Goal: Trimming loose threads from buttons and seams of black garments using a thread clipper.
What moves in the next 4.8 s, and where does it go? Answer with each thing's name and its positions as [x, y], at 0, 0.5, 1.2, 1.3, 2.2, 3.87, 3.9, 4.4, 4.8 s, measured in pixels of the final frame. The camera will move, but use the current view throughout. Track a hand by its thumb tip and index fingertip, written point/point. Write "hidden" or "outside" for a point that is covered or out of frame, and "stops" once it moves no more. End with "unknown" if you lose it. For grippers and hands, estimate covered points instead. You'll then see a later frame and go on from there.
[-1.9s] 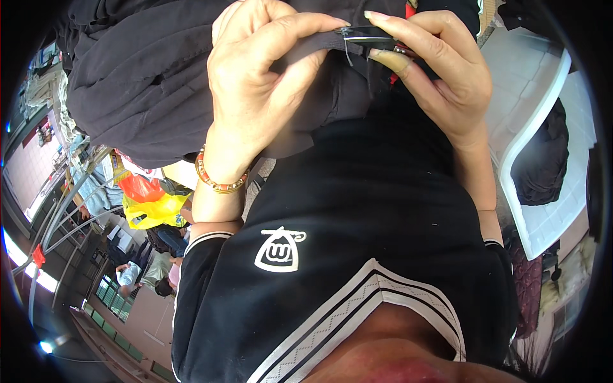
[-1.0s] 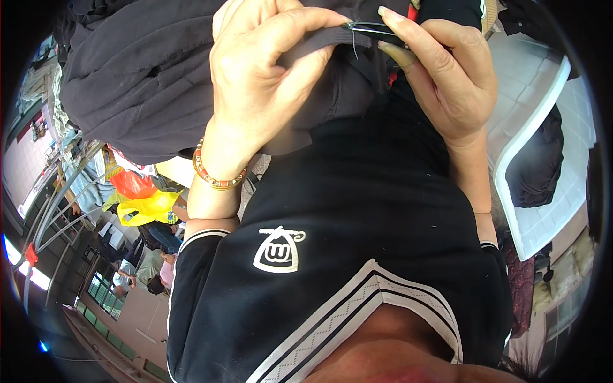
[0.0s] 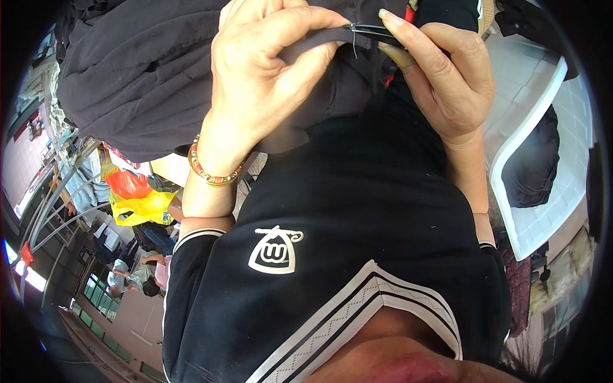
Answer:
black thread clipper: [385, 34] [380, 37] [406, 49] [403, 49] [401, 49] [334, 57] [331, 60] [326, 6] [321, 4]
black buttoned garment: [330, 79] [333, 79] [336, 81] [337, 80] [330, 77] [273, 79] [271, 79] [287, 76] [285, 73]
left hand: [325, 42]/[345, 21] [324, 47]/[347, 26] [326, 42]/[348, 20] [323, 43]/[346, 20] [313, 42]/[333, 16] [235, 45]/[246, 12] [233, 47]/[247, 13] [244, 41]/[251, 16] [247, 34]/[256, 11]
right hand: [395, 51]/[388, 21] [393, 50]/[382, 27] [391, 64]/[386, 22] [389, 65]/[383, 24] [387, 67]/[384, 22] [304, 89]/[280, 45] [301, 92]/[276, 47] [320, 38]/outside [326, 30]/outside

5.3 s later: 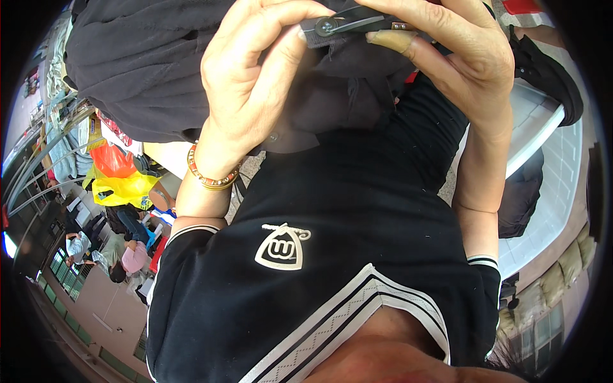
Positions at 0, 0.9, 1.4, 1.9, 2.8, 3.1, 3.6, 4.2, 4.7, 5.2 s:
black thread clipper: [385, 23] [389, 16] [390, 34] [381, 29] [386, 25] [379, 25] [374, 24] [482, 33] [460, 34] [460, 27]
black buttoned garment: [326, 77] [326, 72] [329, 75] [328, 77] [341, 80] [341, 81] [342, 81] [376, 54] [382, 47] [381, 49]
left hand: [297, 31]/[311, 13] [296, 30]/[314, 1] [305, 29]/[323, 9] [314, 31]/[325, 8] [329, 32]/[336, 15] [332, 36]/[340, 18] [329, 31]/[342, 14] outside outside outside
right hand: [384, 48]/outside [371, 35]/outside [378, 54]/[374, 3] [375, 47]/outside [389, 54]/[386, 7] [395, 68]/[386, 21] [402, 62]/[392, 24] [454, 26]/[470, 18] [437, 39]/outside [447, 33]/[467, 2]

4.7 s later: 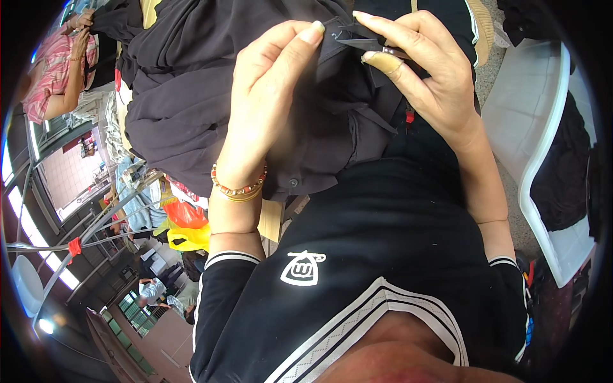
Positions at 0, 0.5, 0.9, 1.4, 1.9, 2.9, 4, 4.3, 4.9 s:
black thread clipper: [380, 46] [375, 41] [459, 8] [385, 37] [361, 29] [444, 27] [404, 82] [403, 109] [414, 50]
black buttoned garment: [326, 96] [325, 98] [335, 84] [315, 96] [305, 98] [127, 49] hidden hidden hidden
black buttoned garment: hidden hidden hidden hidden hidden [241, 114] [209, 108] [251, 100] [266, 80]
left hand: [317, 37]/[331, 33] [325, 40]/[339, 31] [315, 38]/[317, 28] [314, 34]/[326, 27] [314, 35]/[323, 22] unknown
right hand: [371, 61]/[356, 17] [371, 52]/[363, 15] [423, 21]/[416, 11] [371, 51]/[355, 14] [363, 43]/[347, 13] [441, 43]/[439, 15] [375, 99]/[361, 65] [381, 131]/[377, 122] [391, 56]/[387, 33]

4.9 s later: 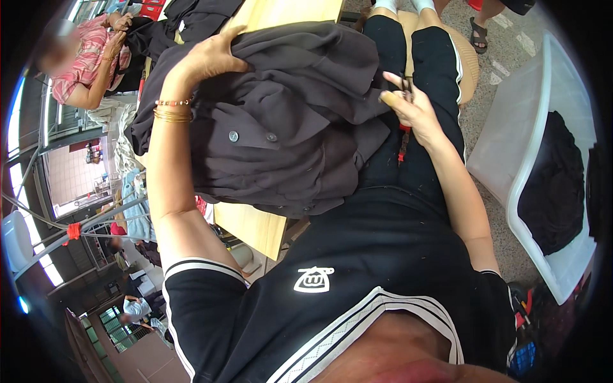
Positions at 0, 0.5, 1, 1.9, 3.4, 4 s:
black thread clipper: [406, 90] [455, 60] [418, 113] [452, 146] [401, 190] [432, 210]
black buttoned garment: [283, 110] [290, 116] [304, 127] [278, 145] [295, 176] [299, 174]
left hand: [242, 65]/[242, 31] [204, 187]/[216, 126] [261, 98]/[268, 62] [170, 145]/[163, 138] [325, 211]/[320, 205] [326, 191]/[334, 187]
right hand: [386, 95]/[385, 76] [438, 54]/[414, 66] [390, 130]/[382, 114] [398, 157]/[403, 149] [384, 185]/[382, 174] [405, 200]/[404, 187]

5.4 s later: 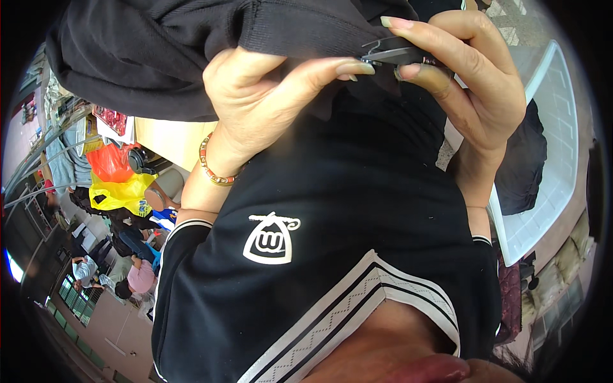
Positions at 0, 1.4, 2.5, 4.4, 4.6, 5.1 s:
black thread clipper: [410, 56] [428, 71] [426, 77] [442, 38] [430, 33] [424, 37]
black buttoned garment: [259, 29] [275, 35] [270, 37] [320, 41] [323, 41] [319, 47]
left hand: [342, 62]/[340, 56] [381, 78]/[370, 46] [351, 77]/[352, 47] outside outside outside
right hand: [406, 75]/[397, 23] [419, 84]/[420, 47] [422, 94]/[419, 53] [422, 47]/[441, 7] [413, 44]/[425, 5] [413, 51]/[420, 15]

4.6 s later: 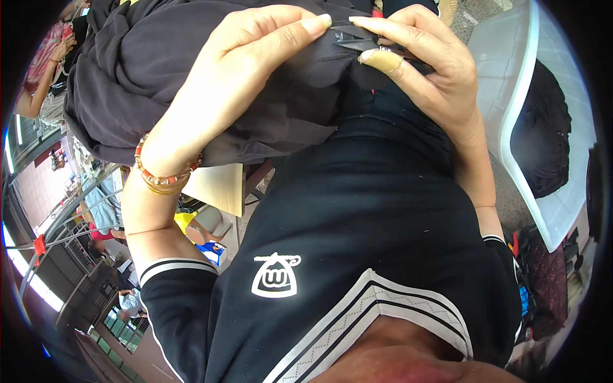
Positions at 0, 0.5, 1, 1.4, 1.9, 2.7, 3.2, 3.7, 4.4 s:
black thread clipper: [377, 43] [378, 47] [374, 39] [445, 6] [329, 8] [327, 1] outside outside [331, 169]
black buttoned garment: [287, 86] [286, 93] [281, 92] [255, 70] [228, 89] [224, 95] [136, 46] hidden hidden
black buttoned garment: hidden hidden hidden hidden hidden hidden hidden [209, 80] [228, 124]
left hand: [297, 25]/[313, 26] [299, 25]/[318, 24] [297, 21]/[315, 19] [226, 30]/[243, 21] [227, 21]/[257, 12] [226, 24]/[257, 17] unknown
right hand: [366, 61]/[361, 16] [375, 64]/[364, 27] [363, 50]/[358, 19] [402, 15]/[403, 6] [312, 30]/outside [317, 22]/outside outside [385, 3]/outside [326, 173]/[308, 171]

